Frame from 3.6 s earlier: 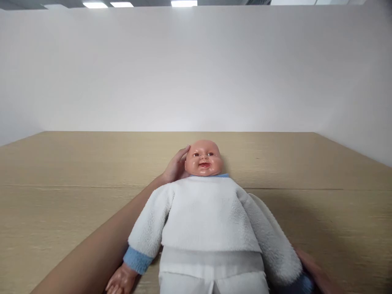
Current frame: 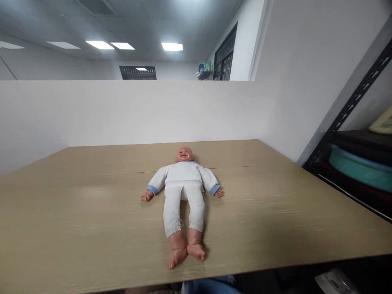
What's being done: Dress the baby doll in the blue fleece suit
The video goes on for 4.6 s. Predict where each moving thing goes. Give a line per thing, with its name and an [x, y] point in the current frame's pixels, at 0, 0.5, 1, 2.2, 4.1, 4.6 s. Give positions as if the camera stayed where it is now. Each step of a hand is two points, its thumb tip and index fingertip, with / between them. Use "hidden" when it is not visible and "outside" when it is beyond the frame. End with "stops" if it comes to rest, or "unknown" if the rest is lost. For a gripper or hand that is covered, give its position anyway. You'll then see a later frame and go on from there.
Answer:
blue fleece suit: [209, 287] [207, 268] [204, 237] [188, 189] [194, 188] [193, 177]

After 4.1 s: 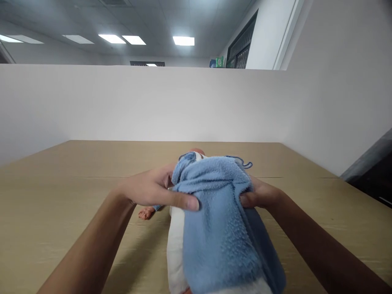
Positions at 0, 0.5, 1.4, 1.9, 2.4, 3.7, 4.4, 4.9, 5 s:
blue fleece suit: [222, 225] [225, 212] [208, 235] [201, 288] [204, 242] [188, 267] [190, 255] [195, 251] [197, 251]
left hand: [194, 208]/[196, 196] [194, 232]/[200, 214] [209, 264]/[204, 228] [184, 287]/[183, 269] [186, 236]/[187, 225] [170, 275]/[166, 252] [166, 249]/[169, 230] [167, 234]/[167, 208] [182, 233]/[183, 206]

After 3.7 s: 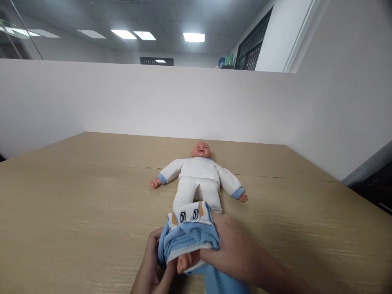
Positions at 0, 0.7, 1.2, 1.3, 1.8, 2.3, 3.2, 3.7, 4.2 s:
blue fleece suit: [193, 241] [194, 233] [198, 231] [200, 230] [202, 231] [204, 228] [208, 235] [214, 231] [214, 228]
left hand: [179, 244]/[174, 229] [174, 226]/[176, 213] [175, 214]/[175, 195] [188, 214]/[189, 193] [207, 221]/[205, 205] [207, 226]/[218, 206] [209, 224]/[215, 221] [206, 236]/[224, 228] [204, 248]/[223, 238]
right hand: [206, 250]/[197, 237] [208, 240]/[200, 200] [216, 215]/[212, 206] [217, 213]/[211, 203] [221, 217]/[212, 206] [231, 217]/[216, 209] [242, 256]/[218, 243] [230, 216]/[215, 214] [235, 221]/[217, 215]

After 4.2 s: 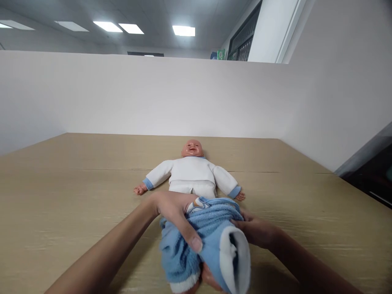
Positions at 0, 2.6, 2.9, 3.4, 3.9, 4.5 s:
blue fleece suit: [207, 237] [215, 249] [210, 239] [200, 245] [198, 227] [188, 224]
left hand: [194, 267]/[216, 249] [209, 271]/[214, 229] [204, 249]/[201, 238] [178, 227]/[178, 218] [174, 202]/[172, 208] [170, 193]/[168, 200]
right hand: [231, 226]/[211, 219] [232, 270]/[232, 229] [233, 252]/[225, 233] [224, 229]/[223, 227] [219, 191]/[218, 201] [219, 203]/[221, 207]

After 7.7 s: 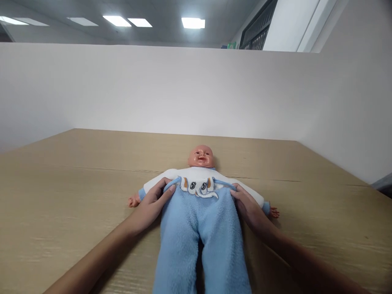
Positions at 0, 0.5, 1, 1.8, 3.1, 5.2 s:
left hand: [175, 187]/[177, 193] [176, 191]/[181, 188] [180, 188]/[184, 180] [175, 185]/[181, 186] [168, 188]/[169, 185] unknown

